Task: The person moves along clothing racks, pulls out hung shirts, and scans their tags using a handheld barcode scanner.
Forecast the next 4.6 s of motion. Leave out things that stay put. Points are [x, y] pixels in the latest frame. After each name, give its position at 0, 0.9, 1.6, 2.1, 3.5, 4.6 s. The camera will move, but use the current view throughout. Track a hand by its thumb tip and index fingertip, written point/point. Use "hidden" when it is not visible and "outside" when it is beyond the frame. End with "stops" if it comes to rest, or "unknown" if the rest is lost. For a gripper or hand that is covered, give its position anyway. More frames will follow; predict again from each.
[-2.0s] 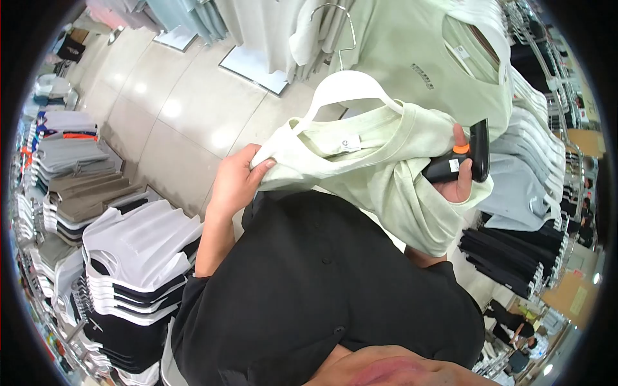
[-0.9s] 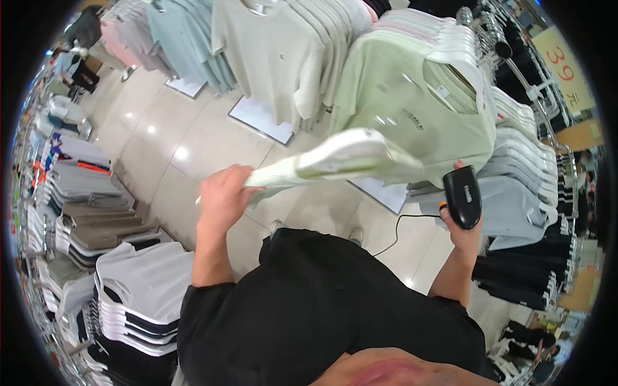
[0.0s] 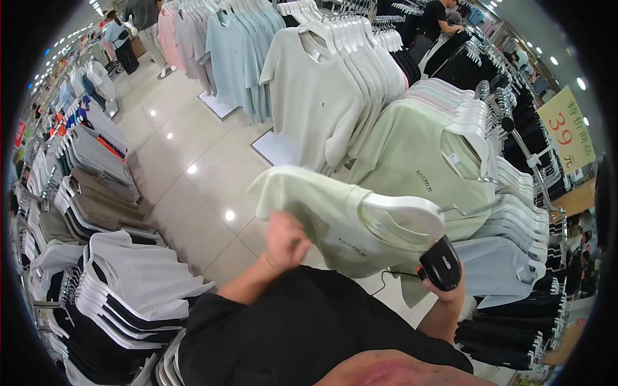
light green T-shirt on white hanger: [343, 232] [422, 163] [386, 210] [335, 255] [394, 208] [395, 212]
black and orange barcode scanner: [440, 264] [503, 281] [489, 280] [440, 267] [504, 211] [409, 285]
left hand: [311, 237]/[304, 233] [376, 233]/[379, 218] [285, 182]/[302, 177] [340, 225]/[327, 188] [348, 223]/[355, 213] [374, 258]/[374, 236]
right hand: [421, 290]/[432, 248] [494, 301]/[514, 265] [471, 293]/[490, 263] [433, 287]/[444, 247] [496, 226]/[495, 204] [405, 305]/[399, 279]

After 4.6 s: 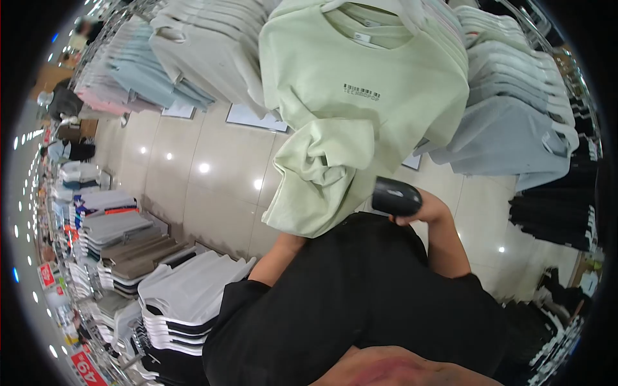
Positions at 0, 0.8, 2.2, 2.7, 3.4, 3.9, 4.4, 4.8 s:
light green T-shirt on white hanger: [352, 116] [366, 113] [358, 76] stops
black and orange barcode scanner: [396, 198] [412, 159] [377, 147] [332, 159] [216, 88] [216, 65] [204, 66] [181, 65]
left hand: [319, 190]/[316, 162] [304, 160]/[329, 154] [249, 191]/[255, 190] [207, 203]/[210, 205] [176, 157]/[183, 154] [166, 69]/[168, 61] [175, 37]/[181, 30] [172, 36]/[179, 28]
right hand: [397, 226]/[382, 195] [408, 190]/[395, 160] [365, 152]/[373, 146] [320, 167]/[327, 166] [210, 105]/[219, 98] [208, 82]/[214, 70] [195, 81]/[202, 65] [171, 80]/[181, 67]

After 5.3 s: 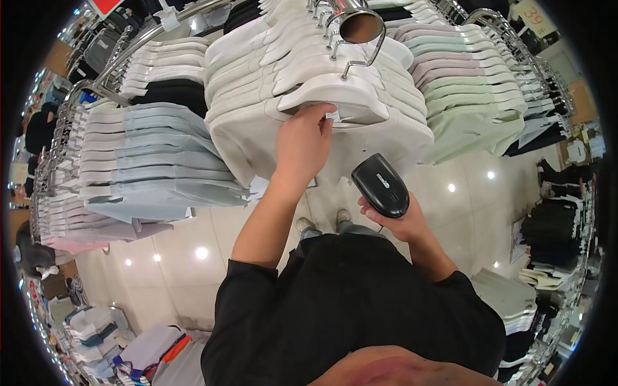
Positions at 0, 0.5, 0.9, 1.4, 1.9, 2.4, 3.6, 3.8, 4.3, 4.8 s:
beige T-shirt on white hanger: [343, 145] [338, 151] [348, 154] [358, 155] [350, 163] [393, 183] outside [289, 356] [263, 290] [311, 237]
black and orange barcode scanner: [380, 186] [385, 177] [391, 181] [420, 179] [444, 171] [467, 191] [402, 338] [429, 344] [510, 365] [518, 286]
left hand: [329, 123]/[331, 112] [330, 118]/[329, 111] [335, 119]/[329, 115] [331, 136]/[327, 122] [278, 141]/[265, 129] [282, 201]/[263, 202] outside outside [353, 271]/[345, 255] [328, 254]/[309, 240]
right hand: [366, 215]/[366, 195] [375, 206]/[369, 190] [382, 211]/[376, 196] [408, 204]/[405, 187] [433, 188]/[431, 174] [458, 214]/[451, 184] [396, 344]/[390, 327] [407, 346]/[413, 333] [482, 368]/[516, 355] [505, 302]/[532, 260]

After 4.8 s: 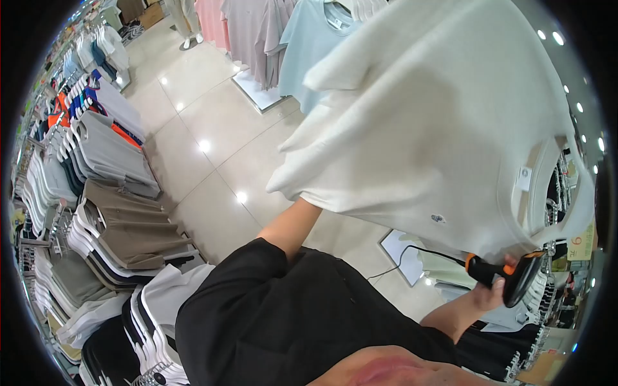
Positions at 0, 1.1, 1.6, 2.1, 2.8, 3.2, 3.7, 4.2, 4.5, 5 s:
beige T-shirt on white hanger: [425, 145] [424, 172] [356, 225] [335, 240] [354, 204] [350, 216] [348, 225] [345, 224] [350, 220] [371, 223]
black and orange barcode scanner: [509, 276] [485, 286] [436, 262] [432, 258] [434, 245] [413, 249] [388, 243] [384, 236] [416, 244] [454, 252]
left hand: [371, 194]/[373, 175] [356, 159]/[359, 138] [347, 193]/[320, 152] [331, 218]/[324, 199] [340, 187]/[326, 186] [341, 199]/[329, 192] [353, 214]/[331, 206] [347, 208]/[332, 203] [344, 203]/[334, 200] [351, 208]/[345, 203]
right hand: [498, 280]/[522, 260] [476, 289]/[490, 273] [420, 274]/[438, 251] [419, 272]/[427, 235] [417, 258]/[422, 253] [400, 266]/[407, 253] [378, 265]/[381, 251] [373, 257]/[376, 248] [399, 255]/[405, 250] [446, 258]/[453, 235]

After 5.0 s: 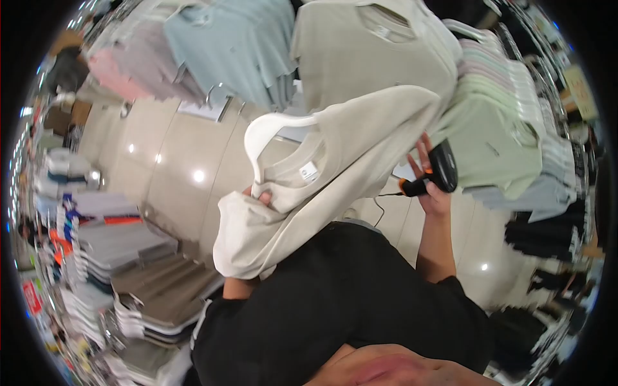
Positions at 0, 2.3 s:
black and orange barcode scanner: [436, 172] [392, 138]
right hand: [429, 184]/[428, 150] [376, 148]/[369, 138]

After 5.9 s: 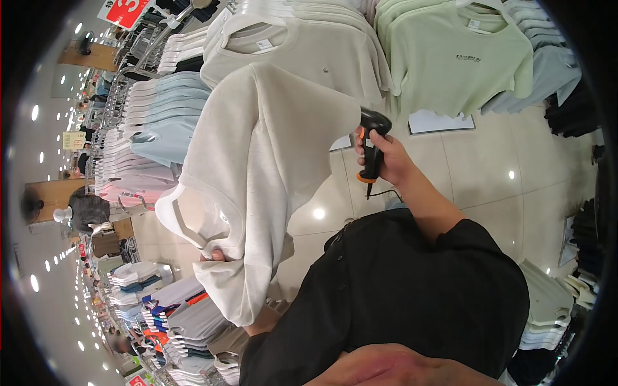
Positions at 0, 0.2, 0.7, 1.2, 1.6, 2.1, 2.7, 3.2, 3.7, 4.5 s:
beige T-shirt on white hanger: hidden hidden hidden hidden [265, 181] [277, 188] [280, 191] [297, 192] [294, 209] [270, 235]
black and orange barcode scanner: [373, 135] [377, 137] [386, 138] [389, 143] [373, 147] [375, 146] [375, 195] hidden hidden hidden
right hand: [374, 129]/[360, 131] [373, 138]/[367, 135] [388, 139]/[380, 140] [395, 145]/[381, 142] [375, 154]/[365, 149] [366, 149]/[356, 147] [359, 187]/[349, 179] [368, 181]/[354, 153] [353, 157]/[343, 147] [338, 180]/[333, 169]

